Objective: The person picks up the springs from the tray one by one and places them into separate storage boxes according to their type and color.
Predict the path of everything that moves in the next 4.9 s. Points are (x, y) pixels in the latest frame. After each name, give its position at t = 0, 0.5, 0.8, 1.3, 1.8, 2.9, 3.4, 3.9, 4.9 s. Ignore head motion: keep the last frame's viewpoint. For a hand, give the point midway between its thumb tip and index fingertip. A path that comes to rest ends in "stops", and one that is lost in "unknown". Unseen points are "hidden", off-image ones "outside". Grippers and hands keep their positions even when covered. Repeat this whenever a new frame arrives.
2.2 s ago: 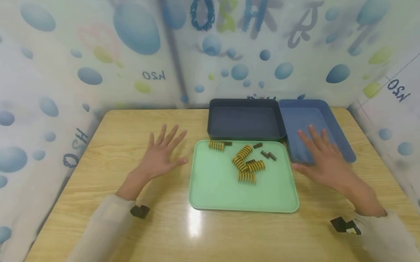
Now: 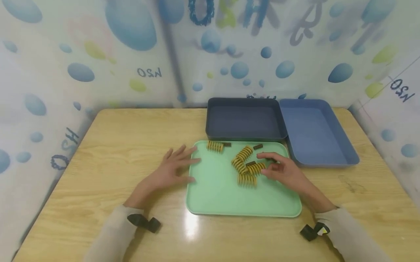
large yellow spring: (257, 169) (257, 168) (257, 169) (258, 170) (258, 170) (256, 147) (248, 133) (242, 121) (231, 112)
right hand: (258, 164) (255, 167) (254, 169) (254, 171) (255, 170) (255, 146) (247, 133) (239, 121) (229, 113)

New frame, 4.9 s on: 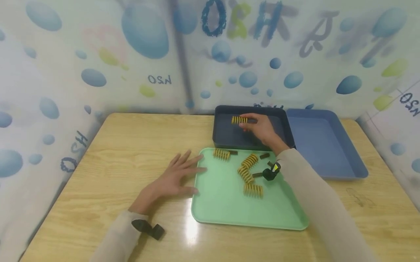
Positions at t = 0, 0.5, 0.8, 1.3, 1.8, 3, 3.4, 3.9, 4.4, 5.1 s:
right hand: (236, 120) (235, 120) (232, 123) (232, 123) (232, 122) (236, 120) (237, 120) (241, 115) (256, 128) (262, 165)

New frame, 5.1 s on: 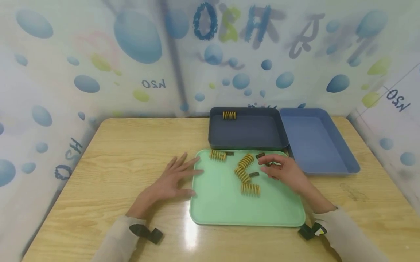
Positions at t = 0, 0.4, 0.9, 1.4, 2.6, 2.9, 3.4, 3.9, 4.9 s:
small dark brown spring: (254, 175) (254, 175) (254, 175) (255, 177) (263, 168) (270, 161) (286, 145) (294, 133) (292, 118)
right hand: (257, 165) (254, 171) (252, 175) (251, 179) (261, 170) (268, 163) (282, 146) (293, 135) (291, 120)

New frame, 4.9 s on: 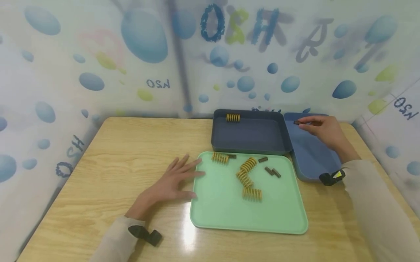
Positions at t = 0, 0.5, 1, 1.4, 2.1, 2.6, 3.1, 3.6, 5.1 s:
small dark brown spring: (298, 122) (294, 123) (291, 127) stops
right hand: (296, 125) (292, 125) (288, 128) (287, 129) (292, 122) (294, 129) (281, 152) (267, 168) (263, 178)

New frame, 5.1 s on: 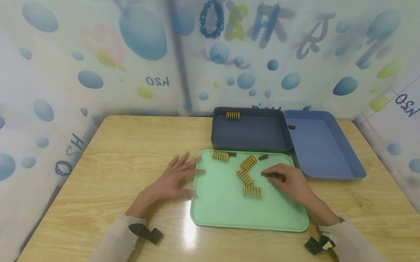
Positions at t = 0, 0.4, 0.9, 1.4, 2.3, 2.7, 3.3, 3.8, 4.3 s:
small dark brown spring: (266, 174) (265, 178) (266, 178) (266, 179) (265, 179) (268, 176) (283, 159) (296, 143) (301, 137)
right hand: (263, 176) (263, 179) (263, 179) (263, 180) (263, 180) (265, 178) (281, 161) (294, 144) (299, 138)

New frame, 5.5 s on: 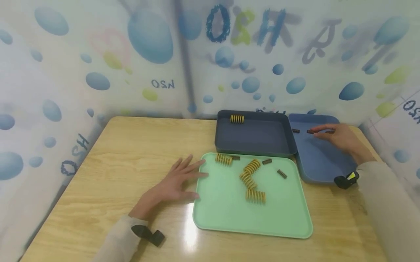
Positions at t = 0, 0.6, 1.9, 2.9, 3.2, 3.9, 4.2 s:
small dark brown spring: (311, 131) (310, 128) (304, 131) (300, 123) stops
right hand: (309, 132) (308, 129) (304, 130) (312, 137) (302, 149) (272, 178) (261, 189)

